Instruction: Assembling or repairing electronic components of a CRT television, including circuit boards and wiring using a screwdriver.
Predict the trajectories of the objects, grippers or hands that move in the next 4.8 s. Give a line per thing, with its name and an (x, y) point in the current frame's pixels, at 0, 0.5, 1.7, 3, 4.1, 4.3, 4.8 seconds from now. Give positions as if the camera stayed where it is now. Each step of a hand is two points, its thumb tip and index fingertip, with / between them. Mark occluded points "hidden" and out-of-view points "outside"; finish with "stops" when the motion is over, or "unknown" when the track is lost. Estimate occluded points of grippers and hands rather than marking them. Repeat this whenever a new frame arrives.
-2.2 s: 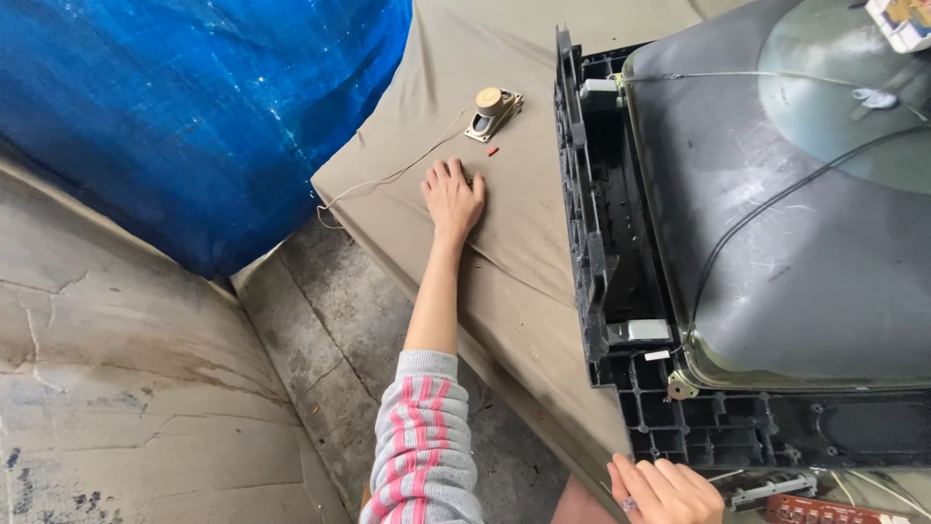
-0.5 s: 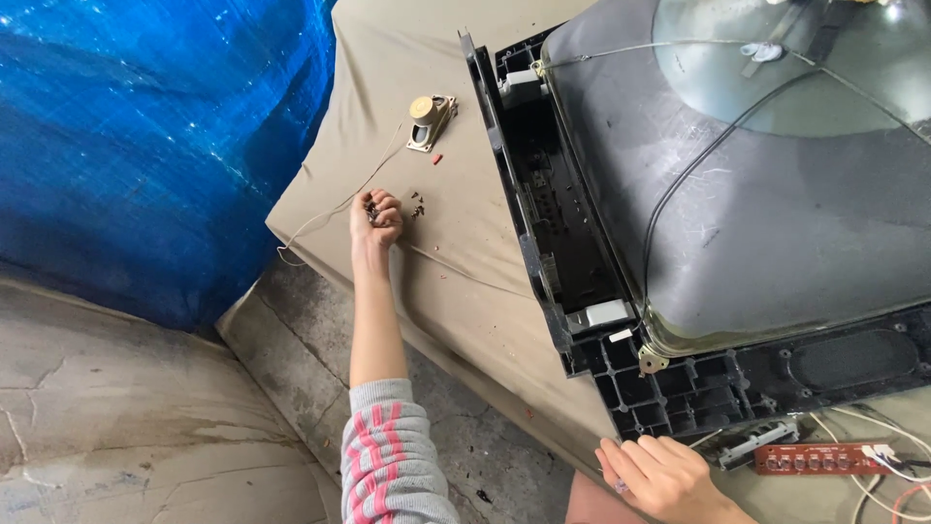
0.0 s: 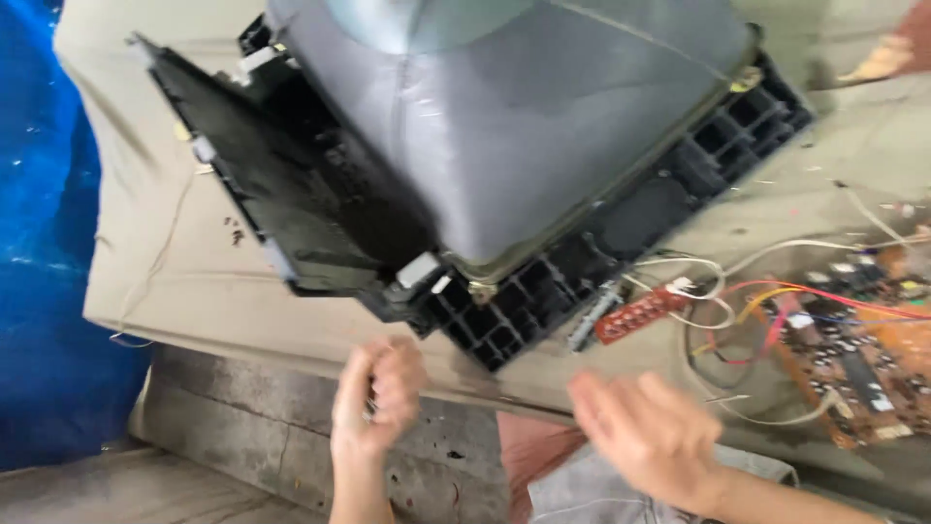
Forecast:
handful of small screws and bits: (371, 399) hidden (677, 348) stops
narrow red-brown button circuit board: (642, 310) (642, 310) (642, 310) (662, 342) (656, 348) stops
gray plastic button strip: (594, 317) (594, 317) (594, 317) (638, 337) stops
purple-handled screwdriver: (616, 400) (751, 370) (776, 397) (736, 341) (736, 380) stops
left hand: (385, 339)/(377, 360) (696, 351)/(680, 386) (656, 361)/(661, 342) (614, 378)/(601, 353) (623, 370)/(617, 342) (621, 369)/(615, 342) (614, 365)/(607, 346)
right hand: (583, 385)/(585, 383) (734, 337)/(747, 344) (767, 358)/(770, 351) (684, 322)/(689, 313) (709, 322)/(684, 318) (700, 322)/(681, 316) (684, 337)/(678, 317)

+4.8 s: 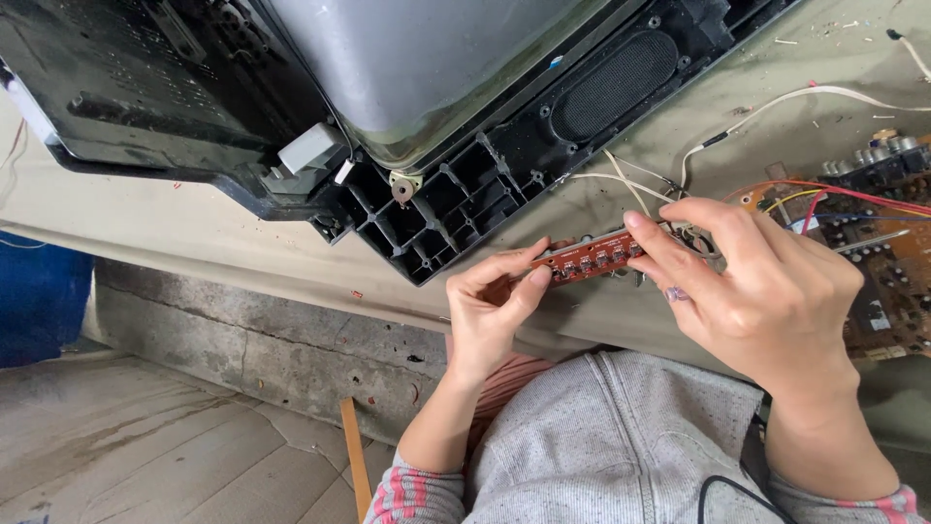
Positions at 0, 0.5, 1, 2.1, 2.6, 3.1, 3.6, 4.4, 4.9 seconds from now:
narrow red-brown button circuit board: (599, 256) (573, 230) (583, 235) (678, 322) (670, 326) (673, 323) (665, 314) (668, 307) (671, 300)
gray plastic button strip: (589, 242) (587, 253) (586, 263) (647, 317) (633, 326) (632, 332) (628, 298) (645, 284) (663, 276)
purple-handled screwdriver: (678, 294) (804, 316) (702, 334) (795, 306) (783, 305) (785, 284) (800, 321) (810, 333) (813, 329)
left hand: (545, 275)/(540, 252) (519, 253)/(538, 233) (537, 266)/(566, 248) (594, 408)/(580, 342) (571, 417)/(557, 355) (568, 405)/(553, 352) (575, 382)/(566, 317) (582, 382)/(573, 314) (587, 372)/(582, 307)
right hand: (631, 242)/(626, 214) (721, 278)/(772, 200) (642, 284)/(659, 248) (736, 291)/(696, 280) (734, 290)/(688, 265) (739, 278)/(718, 266) (734, 285)/(730, 302) (732, 289)/(741, 289) (725, 287)/(747, 301)

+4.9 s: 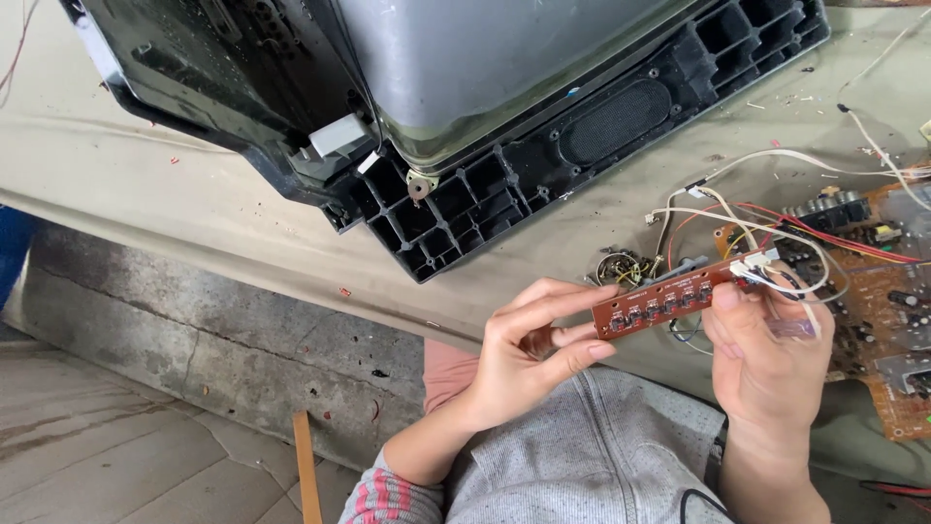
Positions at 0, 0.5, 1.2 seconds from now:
right hand: (719, 290)/(738, 303) (712, 288)/(722, 258) (716, 288)/(729, 253)

